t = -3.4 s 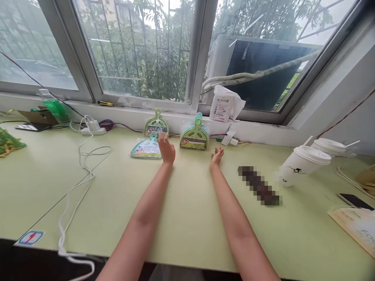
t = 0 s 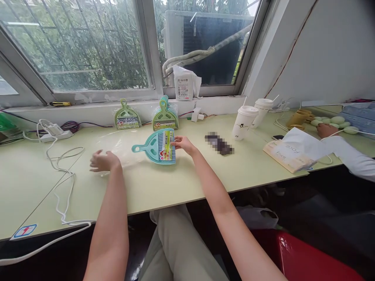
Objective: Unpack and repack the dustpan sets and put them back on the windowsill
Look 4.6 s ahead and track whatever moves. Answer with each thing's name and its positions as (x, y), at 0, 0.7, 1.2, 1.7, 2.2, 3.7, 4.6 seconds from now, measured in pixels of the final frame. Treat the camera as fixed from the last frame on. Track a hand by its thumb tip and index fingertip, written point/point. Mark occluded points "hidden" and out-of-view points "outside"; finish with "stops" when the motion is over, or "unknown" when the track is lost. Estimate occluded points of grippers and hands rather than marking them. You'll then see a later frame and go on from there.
teal dustpan: (158, 148) (151, 147) (161, 151) (156, 150) (154, 153) (177, 155) (168, 145)
teal hand brush: (159, 147) (151, 147) (161, 150) (174, 135) (187, 149) (176, 157) (168, 145)
colorful label card: (168, 146) (168, 148) (204, 136) stops
right hand: (168, 144)/(171, 141) (171, 144)/(173, 145) (168, 139)/(168, 143) (178, 129)/(173, 133) (188, 140)/(188, 141) (165, 152)/(167, 152) (174, 135)/(174, 136)

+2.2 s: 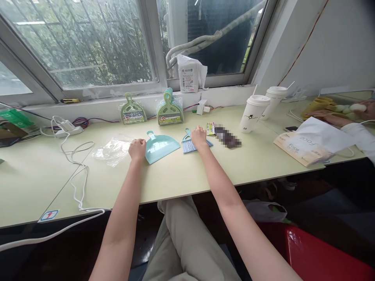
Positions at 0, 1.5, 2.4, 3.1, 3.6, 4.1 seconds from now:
teal dustpan: (160, 147) (181, 149) (172, 139) (151, 136) (153, 137) (159, 140)
teal hand brush: (192, 143) (181, 150) (172, 139) (151, 135) (153, 136) (159, 140)
colorful label card: (210, 129) (210, 129) (210, 129) (182, 145) (174, 149) (159, 137)
left hand: (145, 141)/(146, 142) (162, 148)/(170, 143) (170, 138)/(170, 137) (142, 136)/(143, 135) (145, 135)/(145, 136) (155, 136)/(157, 137)
right hand: (193, 133)/(193, 134) (171, 146)/(172, 145) (179, 128)/(179, 129) (189, 139)/(183, 138) (177, 147)/(177, 140) (164, 134)/(164, 125)

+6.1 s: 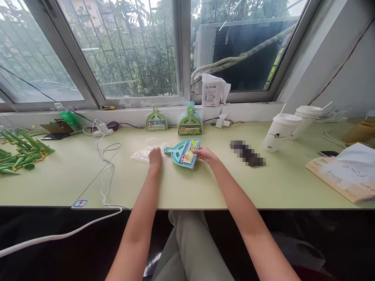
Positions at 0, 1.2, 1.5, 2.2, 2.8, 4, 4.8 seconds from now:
teal dustpan: (185, 153) (183, 141) (189, 138) (186, 137) (185, 138) (184, 146) (187, 134)
teal hand brush: (183, 152) (182, 139) (188, 137) (186, 136) (184, 136) (183, 144) (187, 132)
colorful label card: (190, 152) (187, 145) (192, 143) (190, 143) (188, 143) (186, 154) (188, 141)
clear plastic bag: (146, 152) (175, 128) (184, 135) (187, 136) (185, 137) (184, 146) (187, 132)
left hand: (160, 155)/(164, 154) (172, 142)/(176, 142) (183, 148)/(189, 147) (180, 143)/(183, 140) (180, 148)/(178, 141) (179, 154)/(179, 149) (177, 145)/(177, 138)
right hand: (191, 152)/(192, 149) (188, 143)/(191, 143) (193, 142)/(196, 142) (191, 142)/(194, 141) (189, 144)/(191, 142) (195, 146)/(197, 144) (199, 140)/(198, 135)

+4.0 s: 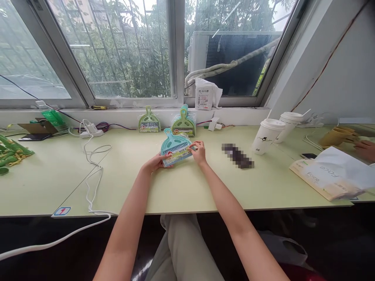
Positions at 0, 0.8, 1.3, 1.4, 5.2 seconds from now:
teal dustpan: (176, 148) (180, 136) (182, 126) stops
teal hand brush: (176, 146) (180, 134) (182, 125) stops
colorful label card: (178, 156) (180, 144) (182, 135) (182, 135) hidden
clear plastic bag: (176, 148) (180, 134) (182, 125) stops
green dustpan: (149, 123) (149, 123) (149, 123) (149, 123) (182, 150)
green hand brush: (149, 121) (149, 121) (149, 121) (149, 121) (182, 150)
colorful label card: (149, 127) (149, 127) (149, 127) (149, 127) (189, 155)
clear plastic bag: (149, 123) (149, 123) (149, 123) (149, 123) (176, 149)
left hand: (171, 156)/(172, 152) (170, 147)/(170, 141) (173, 135)/(169, 126) (174, 135)/(169, 126) (160, 144)/(164, 147)
right hand: (188, 148)/(190, 147) (192, 142)/(191, 137) (192, 132)/(195, 123) (193, 133)/(196, 123) (192, 150)/(194, 147)

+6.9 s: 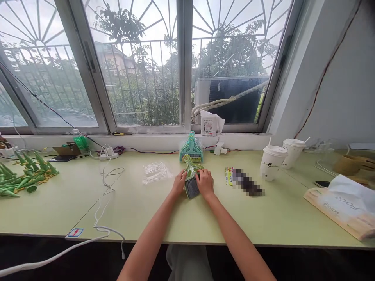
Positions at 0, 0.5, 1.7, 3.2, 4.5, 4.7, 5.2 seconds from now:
green dustpan: (192, 181) (193, 180) (210, 188) (207, 185) (174, 169) (177, 170) (188, 174)
green hand brush: (192, 181) (214, 177) (209, 188) (206, 184) (175, 169) (178, 170) (189, 174)
colorful label card: (230, 176) (230, 176) (230, 176) (230, 176) (198, 190) (200, 190) (197, 181)
clear plastic bag: (157, 173) (157, 173) (157, 173) (147, 169) stops
left hand: (188, 172)/(190, 172) (183, 172)/(184, 178) (193, 178)/(192, 179) (160, 170)/(157, 169) (171, 170)/(171, 167) (174, 171)/(172, 168) (187, 174)/(187, 170)
right hand: (195, 175)/(195, 173) (217, 165)/(208, 168) (200, 182)/(203, 182) (200, 177)/(201, 175) (200, 182)/(198, 178) (203, 185)/(201, 176) (201, 175)/(202, 172)

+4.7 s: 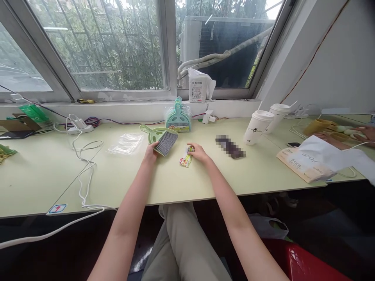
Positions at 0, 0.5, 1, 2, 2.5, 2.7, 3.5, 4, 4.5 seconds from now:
green dustpan: (162, 140) (174, 144) (179, 144) (178, 142) (180, 143) (180, 144) (184, 150) (183, 152) (179, 152)
green hand brush: (163, 140) (175, 144) (179, 144) (178, 141) (179, 141) (179, 142) (182, 150) (182, 152) (178, 151)
colorful label card: (187, 158) (183, 149) (193, 154) (183, 147) (184, 146) (184, 146) (189, 150) (189, 152) (185, 151)
clear plastic bag: (127, 144) (127, 144) (127, 144) (127, 144) (127, 144) (127, 145) (154, 142) (154, 143) (153, 140)
left hand: (158, 142)/(157, 139) (173, 143)/(173, 139) (174, 141)/(174, 140) (176, 147)/(173, 139) (147, 142)/(145, 137) (146, 149)/(148, 147) (160, 150)/(159, 147) (155, 149)/(157, 151) (157, 142)/(160, 142)
right hand: (189, 153)/(187, 145) (187, 144)/(188, 140) (194, 140)/(193, 135) (186, 142)/(187, 140) (186, 143)/(187, 142) (187, 143)/(187, 142) (192, 147)/(191, 146) (192, 149)/(191, 147) (187, 148)/(186, 147)

